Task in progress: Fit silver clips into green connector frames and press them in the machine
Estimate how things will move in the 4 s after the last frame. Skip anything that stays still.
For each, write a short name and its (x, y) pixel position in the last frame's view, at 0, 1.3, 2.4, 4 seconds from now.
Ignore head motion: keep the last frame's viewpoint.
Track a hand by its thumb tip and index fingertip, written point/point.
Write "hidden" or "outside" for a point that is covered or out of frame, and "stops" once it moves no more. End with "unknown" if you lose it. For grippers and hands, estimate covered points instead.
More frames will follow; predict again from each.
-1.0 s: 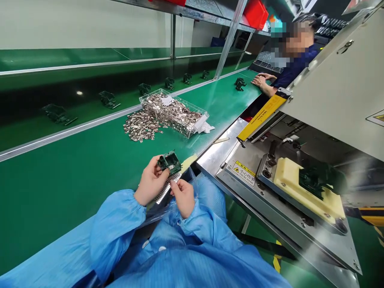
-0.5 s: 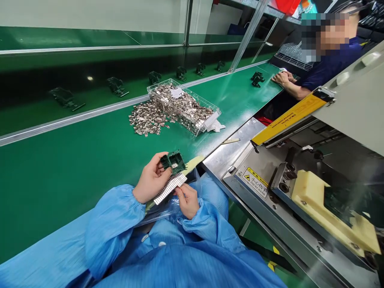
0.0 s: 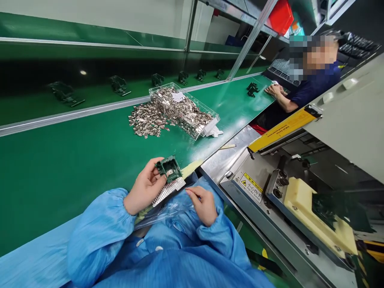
green connector frame: (169, 169) (182, 184) (346, 215) hidden
green connector frame: (329, 210) (329, 210) (219, 205) (66, 115)
left hand: (172, 176)/(167, 161) (180, 190)/(181, 174) (234, 220)/(245, 196) (64, 120)/(43, 101)
right hand: (187, 190)/(183, 190) (181, 205)/(195, 168) (345, 222)/(357, 202) (214, 173)/(208, 177)

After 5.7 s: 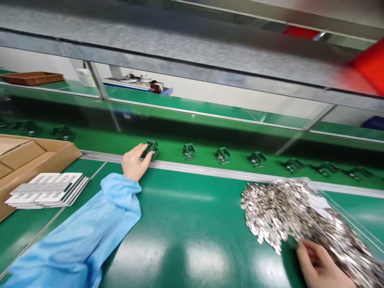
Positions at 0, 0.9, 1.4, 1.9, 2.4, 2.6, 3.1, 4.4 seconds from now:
green connector frame: (150, 150) (204, 253) outside outside outside outside outside outside
left hand: (151, 153)/(148, 146) (211, 278)/(210, 232) outside outside outside outside unknown
right hand: (296, 247)/(302, 245) outside outside outside outside outside unknown

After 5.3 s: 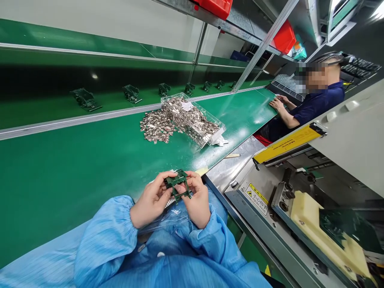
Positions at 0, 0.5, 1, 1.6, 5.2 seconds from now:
green connector frame: (340, 230) (340, 230) (349, 231) (229, 210) (44, 101)
green connector frame: (178, 185) (195, 202) outside (368, 240) hidden
left hand: (173, 189)/(176, 178) (192, 203)/(194, 188) (360, 252)/(357, 212) (238, 220)/(239, 196) (67, 154)/(40, 129)
right hand: (176, 185)/(181, 189) (203, 232)/(210, 186) outside (360, 242)/(367, 223) (177, 128)/(176, 125)

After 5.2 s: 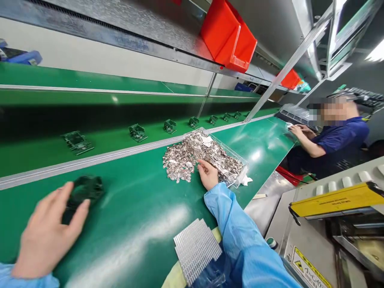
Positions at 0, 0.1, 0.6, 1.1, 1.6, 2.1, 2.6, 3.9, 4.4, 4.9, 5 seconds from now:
green connector frame: (84, 194) (103, 206) (129, 217) (177, 260) (182, 270) (180, 273) outside (211, 230) (207, 231) (211, 245) (210, 245)
left hand: (96, 204)/(81, 182) (108, 215)/(92, 191) (130, 236)/(116, 200) (186, 277)/(176, 240) (186, 287)/(182, 249) (179, 274)/(178, 252) (184, 285)/(180, 263) (213, 237)/(206, 218) (211, 240)/(201, 218) (206, 251)/(204, 229) (205, 251)/(205, 231)
right hand: (199, 166)/(197, 162) (199, 167)/(197, 164) (218, 187)/(218, 184) (200, 268)/(199, 264) (189, 271)/(188, 276) (186, 272)/(190, 268) (188, 287)/(202, 287) (211, 265)/(203, 277) (214, 264)/(211, 267) (210, 249)/(209, 249) (208, 247)/(208, 249)

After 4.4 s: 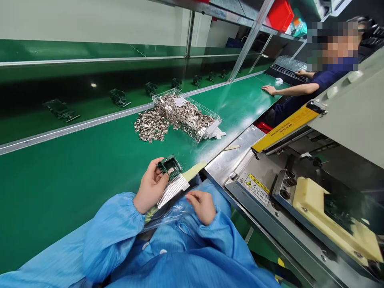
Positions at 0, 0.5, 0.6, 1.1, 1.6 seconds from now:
green connector frame: (170, 167) (173, 175) (172, 176) (168, 177) outside
left hand: (173, 173)/(167, 161) (169, 180)/(168, 167) (168, 181)/(169, 168) (169, 181)/(168, 167) (276, 209)/(282, 184)
right hand: (186, 194)/(184, 197) (173, 179)/(171, 179) (172, 178)/(171, 179) (181, 184)/(184, 168) outside/(377, 264)

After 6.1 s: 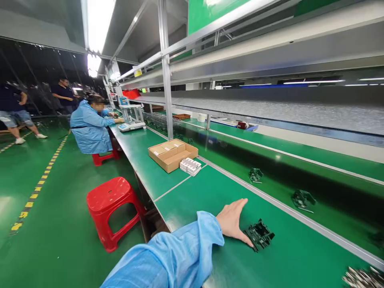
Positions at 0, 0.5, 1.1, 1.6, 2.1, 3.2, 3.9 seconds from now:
green connector frame: (259, 235) (265, 240) (272, 246) (285, 274) outside outside outside

